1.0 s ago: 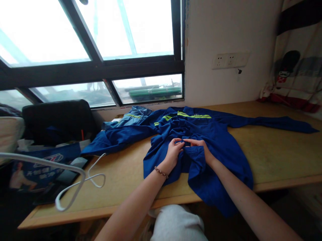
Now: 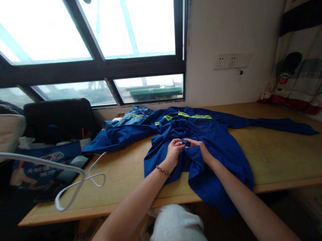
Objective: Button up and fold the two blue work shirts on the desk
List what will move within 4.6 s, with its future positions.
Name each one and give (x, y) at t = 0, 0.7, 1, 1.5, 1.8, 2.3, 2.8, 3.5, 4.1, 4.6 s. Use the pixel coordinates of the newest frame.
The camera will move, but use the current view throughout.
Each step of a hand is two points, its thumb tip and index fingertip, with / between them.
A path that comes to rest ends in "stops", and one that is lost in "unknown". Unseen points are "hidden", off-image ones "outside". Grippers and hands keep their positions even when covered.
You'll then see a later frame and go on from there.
left hand: (186, 146)/(181, 141) (187, 144)/(182, 134) (184, 142)/(183, 132) (180, 154)/(181, 151) (182, 156)/(179, 155) (188, 142)/(185, 141) (190, 143)/(188, 142) (191, 143)/(188, 144) (187, 144)/(183, 141) (189, 143)/(184, 140)
right hand: (186, 148)/(184, 140) (187, 149)/(189, 149) (198, 138)/(199, 139) (200, 138)/(200, 139) (199, 138)/(197, 141) (194, 141)/(195, 149) (194, 143)/(191, 144) (191, 146)/(192, 147) (188, 148)/(188, 139) (188, 150)/(187, 139)

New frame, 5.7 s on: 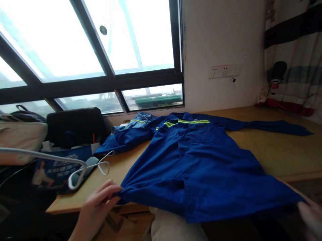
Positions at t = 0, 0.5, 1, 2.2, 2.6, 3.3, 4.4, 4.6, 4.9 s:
dark blue work shirt: (196, 159) (196, 164) (195, 171) (196, 158) (196, 158) (192, 159) (193, 161) stops

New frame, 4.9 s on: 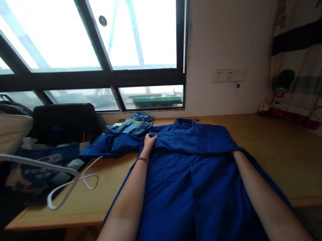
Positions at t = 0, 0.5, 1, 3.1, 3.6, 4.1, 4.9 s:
left hand: (156, 137)/(152, 134) (155, 140)/(157, 138) (132, 139)/(122, 140) unknown

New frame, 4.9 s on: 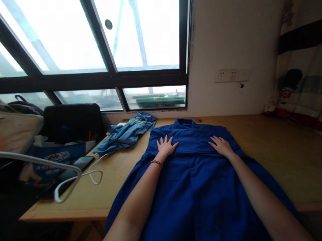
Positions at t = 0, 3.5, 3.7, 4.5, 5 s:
dark blue work shirt: (192, 173) (189, 187) (191, 180) (199, 163) (200, 163)
left hand: (177, 143)/(172, 137) (132, 186)/(142, 164) (139, 175)/(144, 168) (137, 186)/(138, 177) (130, 191)/(129, 193)
right hand: (210, 143)/(211, 138) (258, 185)/(237, 161) unknown

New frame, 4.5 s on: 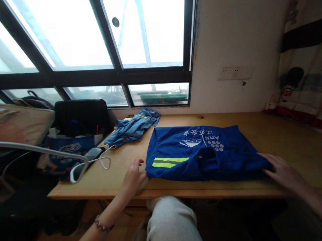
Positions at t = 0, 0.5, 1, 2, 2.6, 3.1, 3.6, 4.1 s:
dark blue work shirt: (201, 153) (202, 153) (201, 154) (201, 154) (201, 154) (204, 155) (223, 159) (218, 158)
left hand: (146, 171)/(147, 164) (140, 175)/(140, 176) (189, 170)/(185, 162) (182, 155)/(181, 156) (190, 165)/(189, 153) (165, 175)/(170, 161) (176, 140)/(177, 134) (189, 153)/(189, 143)
right hand: (263, 170)/(258, 156) (273, 177)/(265, 166) (220, 159)/(220, 150) (211, 151)/(215, 150) (230, 162)/(228, 152) (252, 169)/(250, 157) (240, 194)/(238, 179) (213, 180)/(212, 164)

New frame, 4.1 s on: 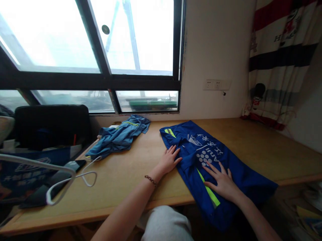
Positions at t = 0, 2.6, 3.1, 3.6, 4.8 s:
dark blue work shirt: (209, 161) (231, 138) stops
light blue work shirt: (120, 136) (120, 136) (120, 136) (120, 136) (168, 162)
left hand: (182, 159)/(181, 149) (177, 159)/(178, 156) (178, 159)/(178, 156) (161, 148)/(160, 143) (163, 157)/(160, 163)

